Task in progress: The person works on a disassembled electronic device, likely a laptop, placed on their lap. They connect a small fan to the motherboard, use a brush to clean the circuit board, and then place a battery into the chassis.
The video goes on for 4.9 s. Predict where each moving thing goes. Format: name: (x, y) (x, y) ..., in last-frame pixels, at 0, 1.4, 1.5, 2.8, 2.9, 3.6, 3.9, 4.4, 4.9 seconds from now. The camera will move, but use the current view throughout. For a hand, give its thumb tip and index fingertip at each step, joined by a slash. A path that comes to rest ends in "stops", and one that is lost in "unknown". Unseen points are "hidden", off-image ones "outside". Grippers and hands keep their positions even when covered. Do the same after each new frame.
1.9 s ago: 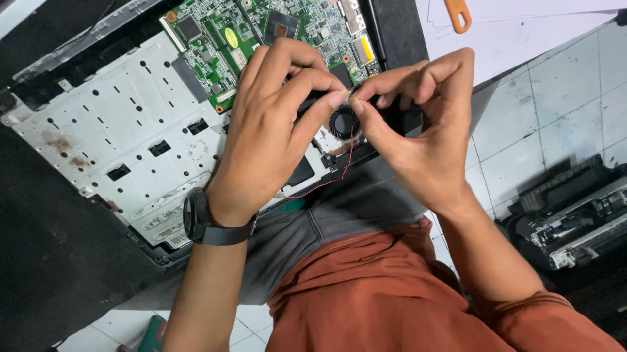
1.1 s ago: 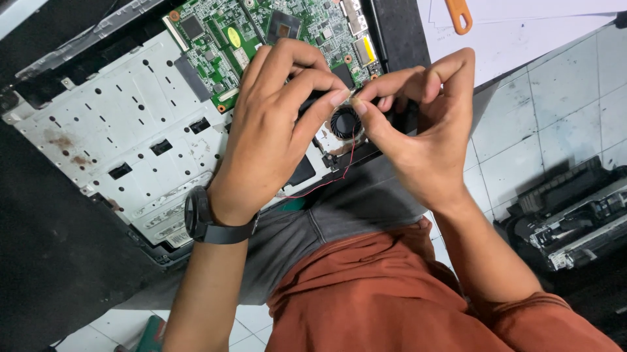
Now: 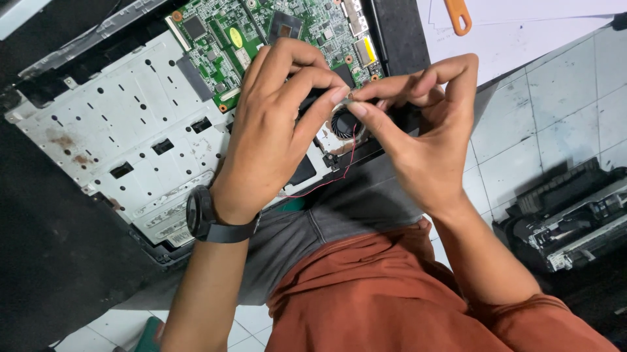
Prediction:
left hand: (342, 89)/(335, 85) (342, 91)/(338, 88) (342, 91)/(338, 88) (342, 90)/(336, 88) (343, 90)/(336, 91) (340, 91)/(335, 91) (342, 91)/(335, 89) (340, 91)/(334, 89) (341, 88)/(346, 65)
right hand: (353, 103)/(422, 94) (356, 99)/(357, 98) (356, 99)/(357, 98) (361, 98)/(358, 93) (357, 100)/(356, 92) (355, 101)/(356, 101) (355, 99)/(357, 102) (353, 99)/(355, 101) (365, 93)/(369, 89)

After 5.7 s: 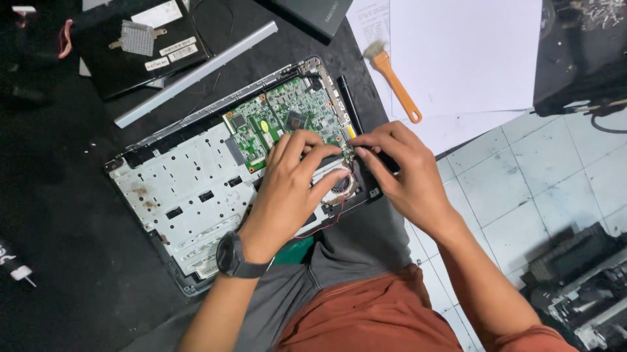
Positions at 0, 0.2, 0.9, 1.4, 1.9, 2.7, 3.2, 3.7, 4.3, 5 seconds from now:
left hand: (345, 173)/(338, 152) (347, 184)/(337, 153) (374, 198)/(348, 154) (373, 199)/(343, 154) (379, 199)/(349, 153) (367, 192)/(347, 151) (366, 192)/(348, 152) (366, 190)/(346, 150) stops
right hand: (360, 151)/(352, 141) (364, 151)/(355, 144) (365, 151)/(352, 144) (374, 154)/(348, 136) (377, 158)/(351, 140) (387, 167)/(354, 148) (383, 160)/(356, 144) (389, 168)/(355, 146) stops

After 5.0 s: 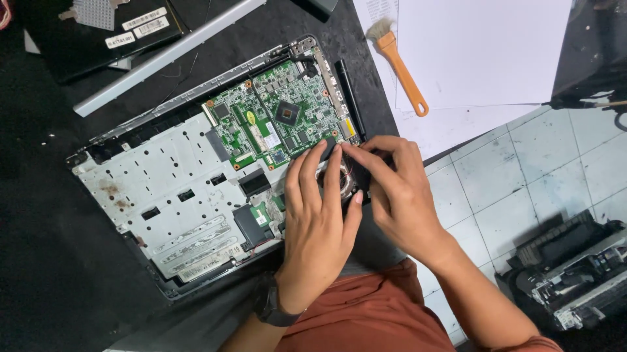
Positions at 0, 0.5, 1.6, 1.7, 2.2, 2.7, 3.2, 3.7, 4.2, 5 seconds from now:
left hand: (356, 191)/(340, 149) (353, 193)/(339, 150) (329, 152)/(328, 146) (329, 150)/(328, 146) (328, 151)/(328, 145) (326, 157)/(327, 132) (209, 270)/(220, 259) (283, 238)/(249, 197) (277, 243)/(252, 197) (261, 247)/(253, 209)
right hand: (385, 173)/(346, 145) (374, 178)/(345, 145) (348, 141)/(348, 137) (344, 138)/(350, 138) (345, 135)/(349, 140) (361, 142)/(358, 132) (362, 221)/(359, 218) (360, 218)/(358, 220) (367, 221)/(362, 220) (89, 40)/outside

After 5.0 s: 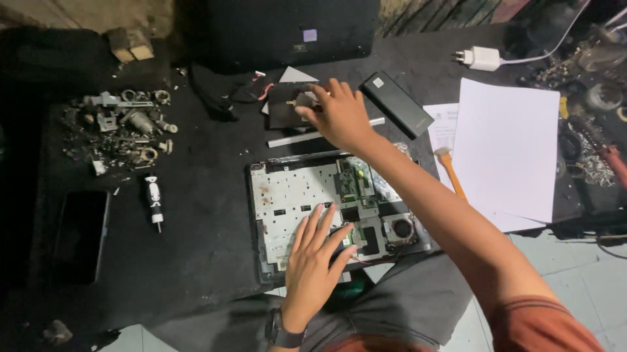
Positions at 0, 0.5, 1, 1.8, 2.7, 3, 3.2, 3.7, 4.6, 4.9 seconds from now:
orange-handled brush: (452, 175) (452, 175) (452, 175) (452, 176) (419, 210) (421, 214) (435, 200) (432, 218) (417, 246) (421, 228)
small silver heatsink: (306, 101) (369, 113) (408, 221) (360, 217) (374, 227) (369, 228) (368, 225) (358, 220) (366, 232) (368, 236)
left hand: (355, 248)/(353, 223) (354, 246)/(356, 222) (370, 241)/(374, 225) (367, 223)/(357, 213) (380, 242)/(374, 222) (375, 243)/(363, 216) (375, 235)/(379, 225) (364, 230)/(368, 229) (350, 218)/(387, 220) (354, 225)/(389, 205)
right hand: (299, 112)/(312, 86) (360, 115)/(358, 100) (413, 216)/(415, 216) (456, 191)/(466, 192) (466, 223)/(444, 230) (438, 213)/(442, 221) (449, 200)/(454, 200) (457, 219)/(454, 218) (423, 250)/(426, 248) (432, 234)/(438, 234)

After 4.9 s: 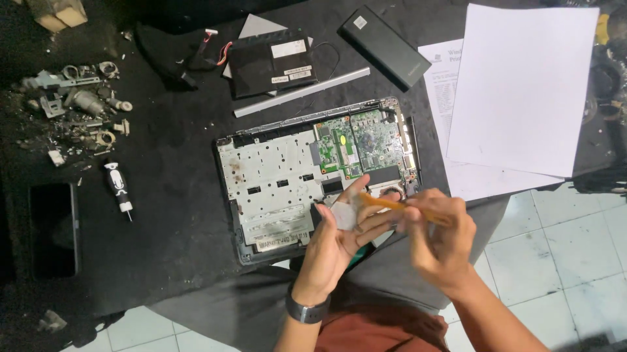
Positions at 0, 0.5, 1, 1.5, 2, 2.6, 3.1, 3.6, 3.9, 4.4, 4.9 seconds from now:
orange-handled brush: (397, 206) (410, 203) (397, 207) (364, 230) (358, 245) (470, 155) (452, 140) stops
small silver heatsink: (342, 215) (337, 212) (326, 226) (324, 229) (324, 227) (315, 235) (354, 211) (385, 145) (366, 144) (364, 140) (364, 139)
left hand: (321, 207)/(368, 177) (336, 203)/(371, 185) (307, 196)/(329, 218) (312, 198)/(345, 177) (314, 195)/(347, 175) (293, 207)/(332, 200) (336, 181)/(386, 162) (357, 168)/(356, 136) (367, 183)/(357, 143) stops
right hand: (414, 211)/(420, 210) (434, 207)/(434, 204) (421, 204)/(418, 202) (378, 233)/(381, 245) (371, 249)/(362, 252) (508, 117)/(493, 141) (401, 193)/(381, 189) (391, 139)/(393, 137) (371, 139)/(375, 137) (368, 136)/(371, 131) (367, 135)/(369, 130)

